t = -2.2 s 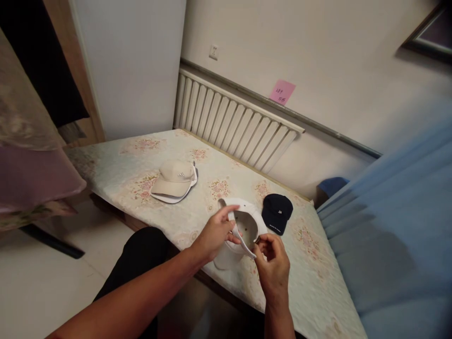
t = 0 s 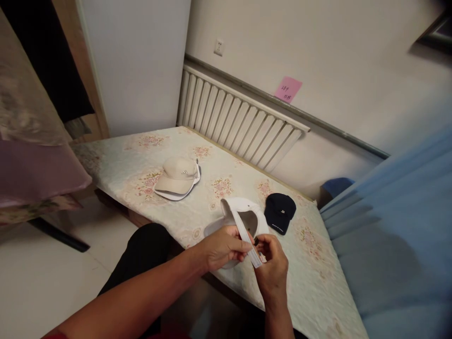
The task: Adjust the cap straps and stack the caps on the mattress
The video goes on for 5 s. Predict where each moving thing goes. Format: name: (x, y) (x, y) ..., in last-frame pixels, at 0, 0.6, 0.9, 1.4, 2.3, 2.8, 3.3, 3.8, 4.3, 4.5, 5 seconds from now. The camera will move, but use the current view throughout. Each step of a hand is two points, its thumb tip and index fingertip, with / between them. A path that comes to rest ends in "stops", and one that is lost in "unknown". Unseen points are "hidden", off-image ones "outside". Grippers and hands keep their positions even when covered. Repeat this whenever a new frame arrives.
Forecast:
left hand: (255, 248)/(251, 242) (246, 224)/(244, 224) (247, 225)/(245, 226) (248, 227)/(246, 227) (251, 235)/(250, 237) (252, 237)/(250, 238) (251, 236)/(250, 238) (252, 236)/(250, 238) stops

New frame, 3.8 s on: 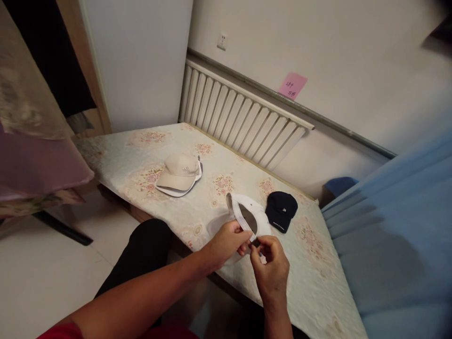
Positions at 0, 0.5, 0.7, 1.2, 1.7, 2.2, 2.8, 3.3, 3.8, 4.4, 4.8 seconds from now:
left hand: (253, 234)/(251, 236) (254, 235)/(251, 237) (253, 235)/(251, 237) (254, 237)/(252, 238) (253, 236)/(255, 235) (253, 233)/(255, 235) (252, 231)/(254, 232) (253, 229)/(255, 232) (254, 234)/(254, 234) (252, 233)/(252, 233) (253, 249)/(253, 240)

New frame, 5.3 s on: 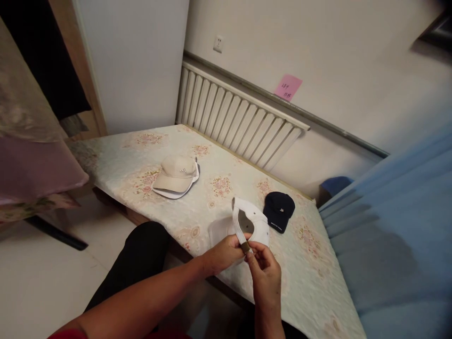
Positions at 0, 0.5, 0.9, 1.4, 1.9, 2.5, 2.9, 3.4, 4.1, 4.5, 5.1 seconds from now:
white baseball cap: (246, 225) (258, 233) (251, 233) (246, 231) stops
left hand: (257, 254)/(261, 249) (246, 221)/(256, 224) (246, 214)/(252, 219) (239, 210)/(248, 217) (236, 210)/(246, 216) (235, 212)/(246, 219) (233, 211)/(245, 220) (232, 213)/(246, 222) (239, 234)/(244, 221) (239, 253)/(245, 228) (237, 249)/(241, 238)
right hand: (248, 250)/(248, 244) (251, 259)/(250, 253) (247, 264)/(246, 258) (242, 255)/(240, 260) (244, 255)/(240, 254) (242, 258)/(239, 255) (242, 258)/(237, 256) (243, 258)/(239, 251) (242, 254)/(238, 249) stops

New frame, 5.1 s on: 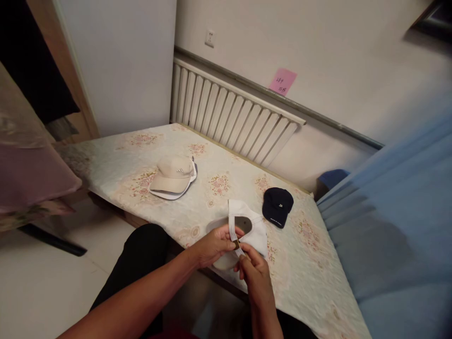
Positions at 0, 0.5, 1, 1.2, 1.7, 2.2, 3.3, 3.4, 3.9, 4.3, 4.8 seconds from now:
left hand: (237, 248)/(241, 236) (238, 247)/(240, 236) (240, 248)/(240, 237) (241, 249)/(241, 237) (243, 249)/(241, 236) (238, 231)/(233, 221) (249, 252)/(244, 234) (248, 252)/(243, 233) (244, 250)/(241, 235) (244, 248)/(240, 234) (246, 246)/(244, 238)
right hand: (241, 253)/(236, 245) (241, 254)/(237, 246) (239, 256)/(237, 256) (238, 257)/(237, 257) (238, 257)/(238, 261) (238, 264)/(237, 258) (246, 258)/(246, 262) (245, 258)/(245, 263) (241, 260)/(240, 265) (239, 261)/(239, 265) (244, 258)/(243, 257)

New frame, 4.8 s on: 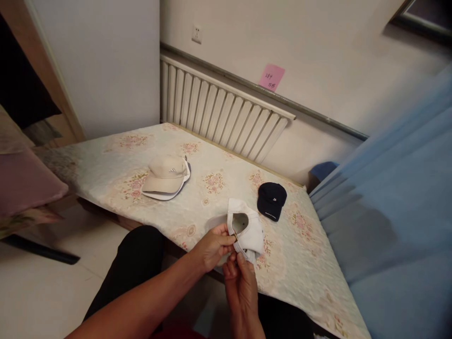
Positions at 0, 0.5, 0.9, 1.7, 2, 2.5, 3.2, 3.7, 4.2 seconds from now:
white baseball cap: (243, 230) (243, 223) (252, 219) (228, 247) (214, 223) (209, 235) (205, 234) (204, 239) (203, 243)
left hand: (240, 240)/(237, 232) (245, 233)/(241, 228) (247, 280)/(248, 279) (225, 264)/(226, 264) (225, 248)/(225, 246) (213, 248)/(212, 249) (216, 241)/(217, 242) (214, 239)/(218, 238) (210, 246)/(213, 241)
right hand: (239, 252)/(238, 251) (253, 236)/(254, 231) (255, 219)/(255, 208) (236, 229)/(234, 229) (228, 226)/(223, 225) (223, 240)/(222, 237) (223, 243)/(226, 245) (223, 244)/(225, 247) (220, 248)/(217, 249)

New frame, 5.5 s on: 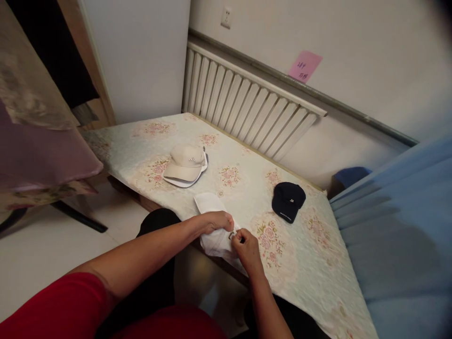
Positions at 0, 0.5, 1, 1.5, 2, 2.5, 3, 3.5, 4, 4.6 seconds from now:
left hand: (230, 232)/(233, 229) (230, 233)/(234, 230) (230, 234)/(233, 232) (229, 235)/(233, 235) (225, 237)/(227, 238) (226, 236)/(230, 236) (231, 240)/(229, 239) (225, 247)/(225, 245) (222, 241)/(222, 240) (220, 241)/(220, 240)
right hand: (236, 238)/(239, 243) (233, 235)/(235, 242) (236, 238)/(238, 238) (235, 239)/(237, 238) (232, 242)/(230, 241) (232, 245)/(229, 242) (233, 244)/(231, 243) (232, 246)/(228, 247) (234, 248)/(230, 252) (231, 250)/(227, 253)

